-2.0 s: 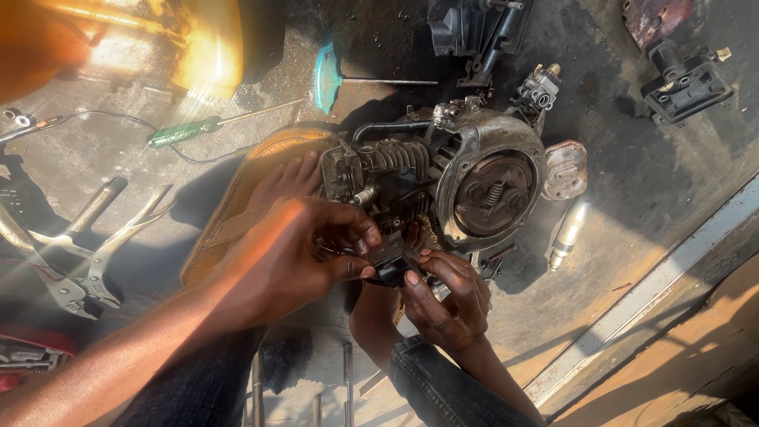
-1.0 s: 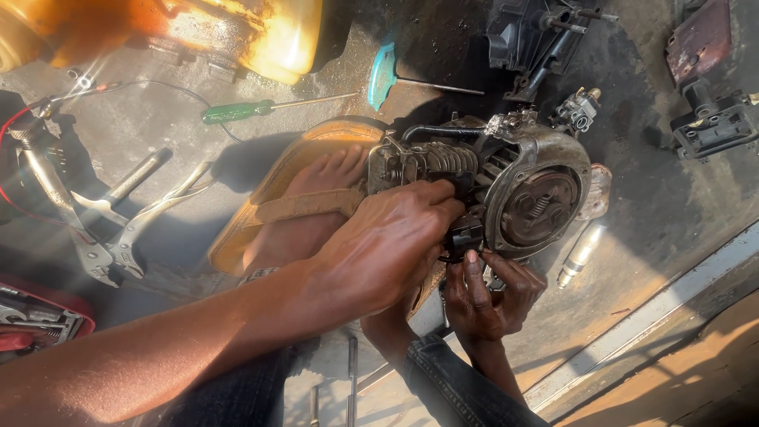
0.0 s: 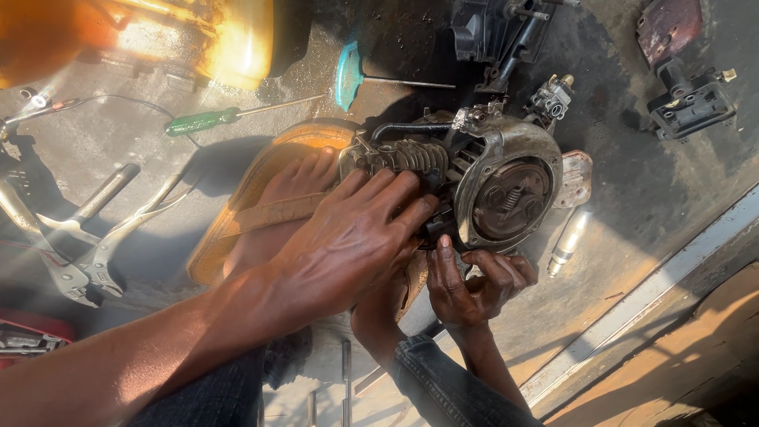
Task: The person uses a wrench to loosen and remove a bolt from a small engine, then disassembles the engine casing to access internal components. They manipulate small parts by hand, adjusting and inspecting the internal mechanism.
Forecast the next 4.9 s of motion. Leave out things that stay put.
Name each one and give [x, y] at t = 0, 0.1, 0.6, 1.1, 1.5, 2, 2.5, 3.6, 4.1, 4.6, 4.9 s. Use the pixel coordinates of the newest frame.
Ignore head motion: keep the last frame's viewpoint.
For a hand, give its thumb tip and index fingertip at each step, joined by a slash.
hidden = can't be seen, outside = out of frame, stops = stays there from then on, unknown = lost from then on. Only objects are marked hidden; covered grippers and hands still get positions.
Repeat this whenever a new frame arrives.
black ignition coil: [440, 224] [441, 224] [427, 218] [415, 213] [405, 209] [406, 207] [413, 207] [435, 212] stops
left hand: [408, 250]/[427, 198] [399, 251]/[430, 200] [380, 262]/[416, 251] [390, 259]/[410, 252] [386, 250]/[400, 250] [393, 251]/[402, 251] [390, 274]/[412, 261] [417, 273]/[437, 266] stops
right hand: [435, 253]/[441, 244] [436, 252]/[440, 244] [436, 256]/[438, 248] [436, 263]/[442, 259] [522, 285]/[530, 276] [507, 277]/[512, 269] [474, 253]/[481, 231] [453, 228]/[457, 209] [457, 225]/[462, 210] [457, 228]/[464, 218] [467, 244]/[457, 212]

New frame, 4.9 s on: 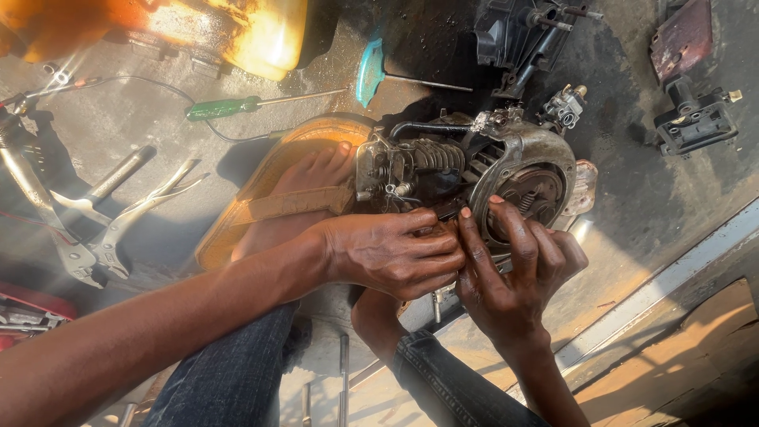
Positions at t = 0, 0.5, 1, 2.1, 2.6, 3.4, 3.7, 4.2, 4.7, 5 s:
black ignition coil: [447, 211] [436, 211] [428, 212] [427, 216] [428, 212] hidden hidden hidden hidden [439, 216]
left hand: [425, 271]/[444, 262] [408, 271]/[432, 265] [402, 262]/[419, 255] [406, 261]/[404, 251] [423, 252]/[404, 255] [419, 257]/[408, 257] [420, 254]/[408, 260] [416, 257]/[410, 261] [411, 266]/[411, 263] [414, 265]/[419, 263]
right hand: [474, 245]/[467, 213] [554, 262]/[561, 258] [483, 296]/[491, 286] [479, 270]/[486, 261] [441, 248]/[450, 229] [429, 240]/[432, 198] [427, 236]/[418, 211] [433, 241]/[435, 224] [429, 241]/[439, 226] [501, 232]/[523, 226]

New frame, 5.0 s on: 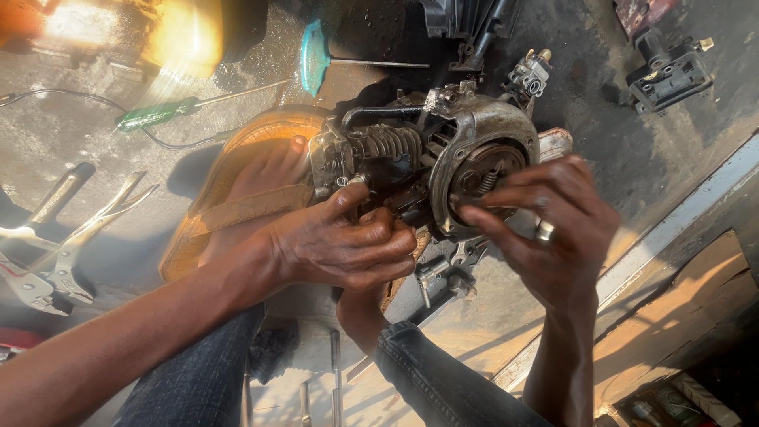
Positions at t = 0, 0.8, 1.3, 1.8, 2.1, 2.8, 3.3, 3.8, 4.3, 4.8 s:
left hand: [389, 256]/[393, 253] [383, 246]/[407, 248] [386, 246]/[402, 252] [396, 243]/[395, 249] [395, 247]/[387, 252] [402, 244]/[387, 251] [401, 243]/[388, 252] [404, 251]/[390, 252] stops
right hand: [471, 212]/[493, 204] [423, 254]/[439, 240] [423, 243]/[422, 219] [425, 251]/[431, 236] [402, 238]/[429, 209] [424, 218]/[408, 207] [424, 226]/[408, 203] [436, 235]/[447, 214] [417, 220]/[410, 204] [412, 223]/[406, 205]

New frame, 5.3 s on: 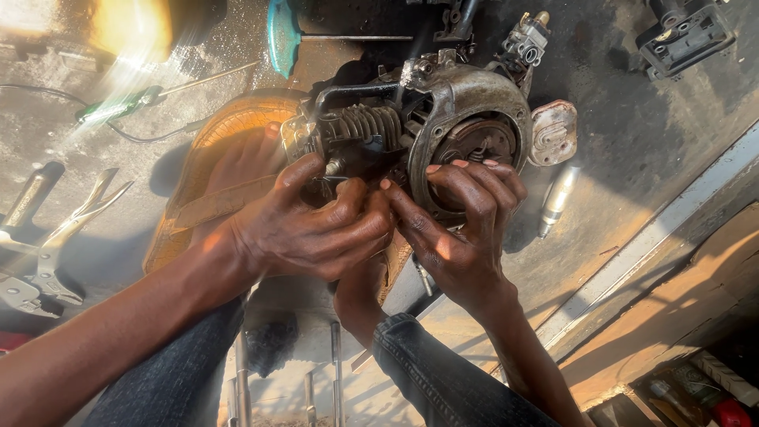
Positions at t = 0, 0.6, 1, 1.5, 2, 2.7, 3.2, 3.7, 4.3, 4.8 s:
black ignition coil: hidden [382, 188] [381, 187] [395, 181] [400, 180] hidden hidden hidden hidden [408, 176]
small L-shaped hex key: hidden hidden hidden hidden hidden [211, 79] hidden hidden hidden [427, 204]
green-handled screwdriver: [160, 94] [160, 94] [160, 94] [160, 94] [160, 94] [160, 94] [160, 94] [147, 93] [157, 74] [157, 74]
left hand: [378, 211]/[367, 211] [368, 223]/[378, 209] [366, 213]/[380, 211] [382, 230]/[382, 223] [384, 227]/[388, 217] [382, 236]/[395, 221] [379, 233]/[402, 221] [376, 219]/[404, 214] [383, 234]/[398, 220] [381, 230]/[399, 220]
right hand: [389, 209]/[385, 188] [502, 247]/[504, 239] [483, 246]/[486, 243] [514, 235]/[523, 226] [460, 204]/[469, 194] [412, 176]/[356, 126] [193, 107]/[186, 108] [175, 109]/[156, 85] [309, 95]/[306, 77] [481, 225]/[450, 195]

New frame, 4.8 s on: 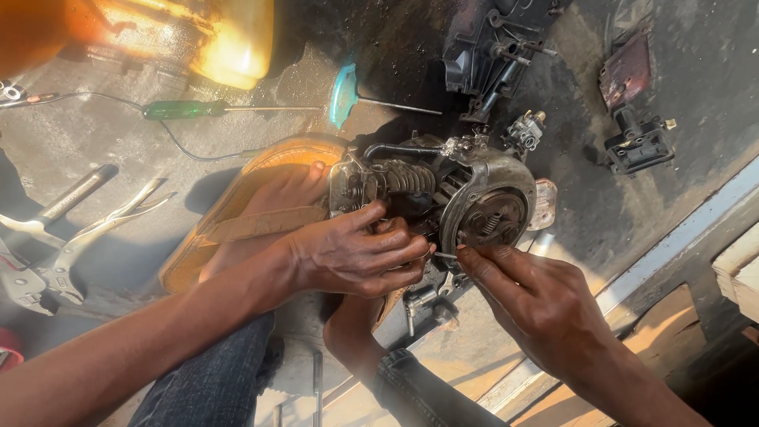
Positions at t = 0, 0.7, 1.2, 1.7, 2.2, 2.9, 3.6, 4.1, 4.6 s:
small L-shaped hex key: [445, 255] [444, 233] [439, 231] [452, 241] [443, 237] [454, 246] [456, 244] [445, 237] [447, 244]
right hand: [484, 279]/[464, 250] [467, 271]/[459, 239] [456, 263]/[451, 245] [444, 243]/[455, 235] [498, 283]/[462, 254] [486, 263]/[480, 232] [505, 256]/[492, 232] [472, 257]/[480, 271] [489, 279]/[470, 249]

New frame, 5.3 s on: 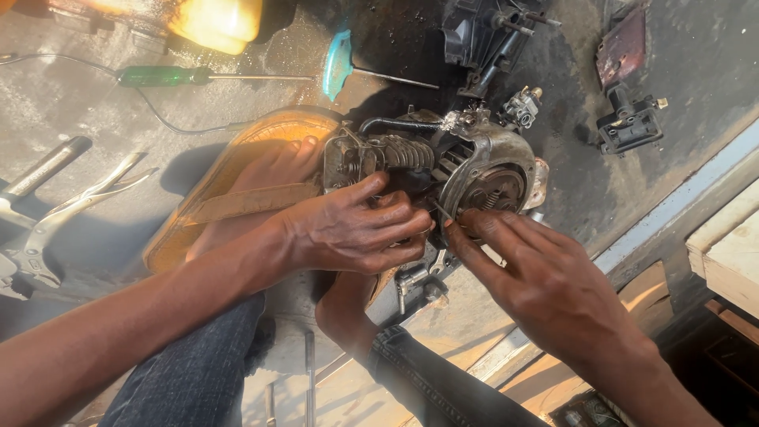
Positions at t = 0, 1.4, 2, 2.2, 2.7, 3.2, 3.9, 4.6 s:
right hand: [490, 261]/[454, 228] [460, 238]/[463, 258] [462, 233]/[471, 232] [490, 207]/[488, 233] [457, 232]/[466, 213] [455, 251]/[447, 222] [464, 239]/[460, 222] [456, 233]/[440, 196]

